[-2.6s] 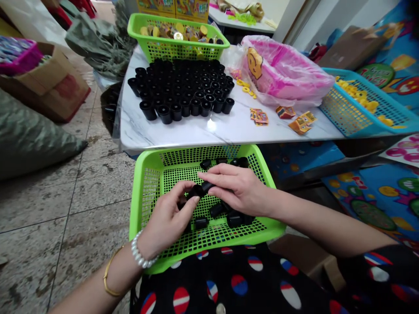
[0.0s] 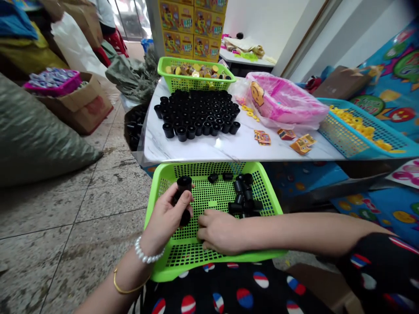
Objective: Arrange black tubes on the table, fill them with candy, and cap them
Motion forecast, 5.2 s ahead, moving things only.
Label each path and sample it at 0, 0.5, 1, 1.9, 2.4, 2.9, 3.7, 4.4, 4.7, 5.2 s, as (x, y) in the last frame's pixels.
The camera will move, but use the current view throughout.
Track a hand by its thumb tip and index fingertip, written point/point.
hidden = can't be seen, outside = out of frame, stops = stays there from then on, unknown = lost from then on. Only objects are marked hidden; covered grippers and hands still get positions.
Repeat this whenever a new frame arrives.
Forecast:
black plastic tube: (184, 216) (184, 205) (186, 209) (201, 207) (132, 141) (148, 120) (155, 119) (156, 117) (156, 114) hidden
black plastic tube: (184, 185) (197, 197) (199, 201) hidden hidden hidden hidden hidden hidden hidden
black plastic tube: hidden (213, 185) (208, 187) (220, 206) (245, 116) (242, 119) (246, 133) hidden hidden hidden
left hand: (191, 191)/(192, 189) (201, 204)/(198, 193) (203, 208)/(203, 199) (211, 209)/(193, 172) (147, 141)/(136, 141) (154, 116)/(149, 111) (154, 119)/(147, 113) (159, 119)/(153, 110) (157, 120)/(149, 108) (207, 187)/(221, 182)
right hand: (202, 249)/(207, 240) (212, 200)/(209, 182) (210, 189)/(203, 168) (218, 213)/(196, 205) (242, 115)/(243, 112) (239, 121)/(240, 117) (248, 135)/(245, 130) (247, 131)/(247, 122) (248, 173)/(243, 169) (236, 191)/(228, 188)

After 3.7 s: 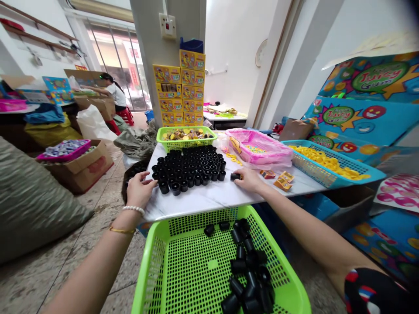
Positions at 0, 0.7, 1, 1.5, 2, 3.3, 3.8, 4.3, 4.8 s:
black plastic tube: (209, 229) (209, 229) (209, 229) (211, 227) (216, 236) (204, 239) (209, 259) hidden hidden
left hand: (155, 177)/(149, 173) (159, 176)/(155, 169) (158, 178)/(152, 169) (207, 241)/(221, 232) (231, 247)/(227, 231) (208, 242)/(210, 231) (211, 258)/(219, 251) (204, 233)/(203, 238) (217, 243)/(214, 236)
right hand: (237, 179)/(234, 175) (235, 177)/(233, 169) (242, 219)/(238, 214) (237, 241)/(229, 238) (234, 242)/(226, 224) (220, 227)/(211, 214) (218, 271)/(210, 257) (219, 229)/(217, 231) (231, 255)/(227, 248)

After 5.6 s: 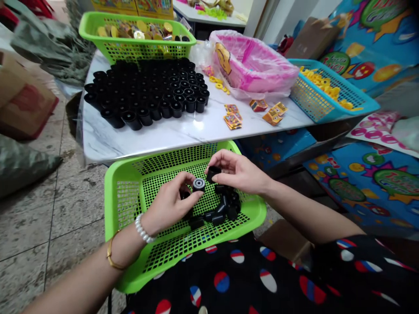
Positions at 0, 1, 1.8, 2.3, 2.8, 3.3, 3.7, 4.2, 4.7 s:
black plastic tube: (198, 186) (187, 178) (188, 202) (181, 194) (254, 23) (242, 61) stops
black plastic tube: (213, 174) (206, 170) (193, 186) (224, 109) (260, 21) (248, 66) stops
black plastic tube: hidden hidden hidden hidden (186, 213) (185, 198) (177, 184) (167, 172) (171, 184)
black plastic tube: hidden hidden hidden hidden hidden hidden hidden (193, 173) (184, 181)
left hand: (202, 194)/(197, 186) (182, 180)/(179, 178) (185, 182)/(185, 188) (168, 171)/(176, 157) (190, 204)/(184, 208) (192, 202)/(196, 197) (184, 187)/(181, 179) (172, 174)/(171, 165) (183, 190)/(187, 177)
right hand: (213, 181)/(209, 168) (199, 180)/(198, 166) (187, 198)/(178, 172) (176, 215)/(168, 198) (260, 19)/(263, 27) (215, 202)/(215, 200) (194, 222)/(192, 215) (193, 179)/(186, 167) (174, 192)/(176, 175)

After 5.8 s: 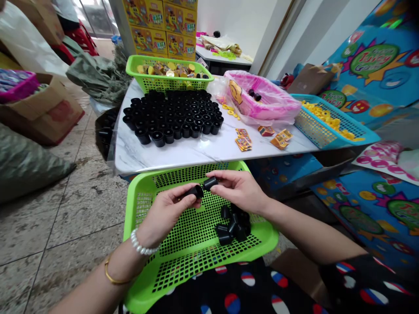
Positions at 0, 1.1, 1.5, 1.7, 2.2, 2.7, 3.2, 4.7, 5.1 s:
black plastic tube: (194, 193) (193, 201) (193, 204) (188, 205) (192, 204) (190, 206) (184, 201) (172, 193) (173, 194)
black plastic tube: (210, 183) (209, 199) (206, 200) (202, 201) (204, 201) (202, 200) (202, 199) (188, 184) (190, 187)
black plastic tube: hidden hidden hidden hidden (227, 230) (216, 195) (221, 184) hidden hidden
left hand: (198, 197)/(201, 186) (206, 198)/(205, 199) (215, 212)/(206, 192) (210, 209)/(202, 197) (211, 211)/(206, 199) (208, 209)/(206, 198) (206, 200)/(206, 193) (193, 189)/(189, 179) (192, 191)/(193, 181)
right hand: (212, 190)/(205, 178) (211, 202)/(209, 200) (206, 189)/(212, 195) (215, 203)/(216, 208) (229, 236)/(226, 224) (221, 198)/(213, 189) (224, 187)/(217, 176) (202, 239)/(197, 234) (212, 226)/(203, 224)

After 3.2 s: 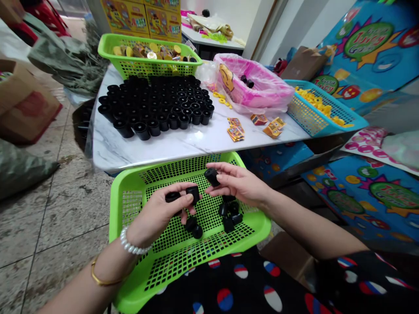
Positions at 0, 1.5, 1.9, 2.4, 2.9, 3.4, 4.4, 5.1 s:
black plastic tube: (173, 197) (159, 189) (161, 191) (158, 193) (163, 194) (170, 199) (166, 190) (141, 214)
black plastic tube: (192, 194) (177, 179) (179, 182) (179, 187) (182, 187) (183, 198) (177, 187) (162, 208)
black plastic tube: hidden hidden hidden (191, 205) (192, 176) hidden hidden hidden
left hand: (196, 195)/(197, 187) (181, 185)/(178, 173) (180, 186)/(183, 175) (180, 189)/(182, 177) (185, 192)/(187, 178) (191, 203)/(193, 185) (186, 188)/(186, 182) (168, 206)/(168, 196)
right hand: (215, 180)/(208, 169) (195, 234)/(190, 228) (205, 220)/(196, 219) (197, 210)/(195, 214) (194, 185)/(185, 166) (193, 208)/(176, 192) (228, 170)/(221, 170) (232, 194)/(228, 196)

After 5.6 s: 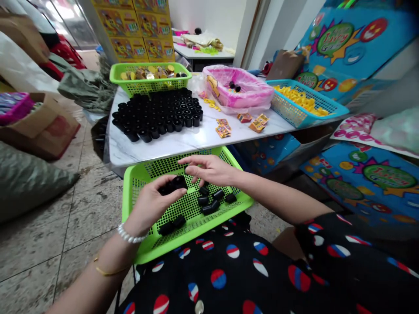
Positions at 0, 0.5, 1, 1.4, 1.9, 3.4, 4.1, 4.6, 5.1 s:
black plastic tube: (167, 188) (168, 195) (157, 190) (161, 195) (166, 200) (182, 194) (210, 124) (224, 87) (224, 87)
black plastic tube: (179, 183) (178, 191) (166, 183) (171, 190) (174, 195) (183, 188) (212, 120) (228, 83) (228, 83)
black plastic tube: hidden hidden hidden (188, 180) (178, 184) hidden hidden hidden hidden
black plastic tube: hidden hidden hidden (172, 229) (172, 229) hidden hidden (172, 225) (176, 196)
left hand: (188, 189)/(183, 182) (184, 195)/(180, 186) (172, 188)/(166, 180) (176, 194)/(173, 186) (178, 200)/(179, 194) (185, 196)/(181, 173) (173, 223)/(177, 214) (171, 230)/(175, 227) (178, 204)/(180, 193)
right hand: (186, 175)/(180, 166) (203, 179)/(196, 176) (187, 219)/(179, 218) (186, 182)/(179, 181) (178, 184)/(173, 181) (183, 167)/(173, 181) unknown

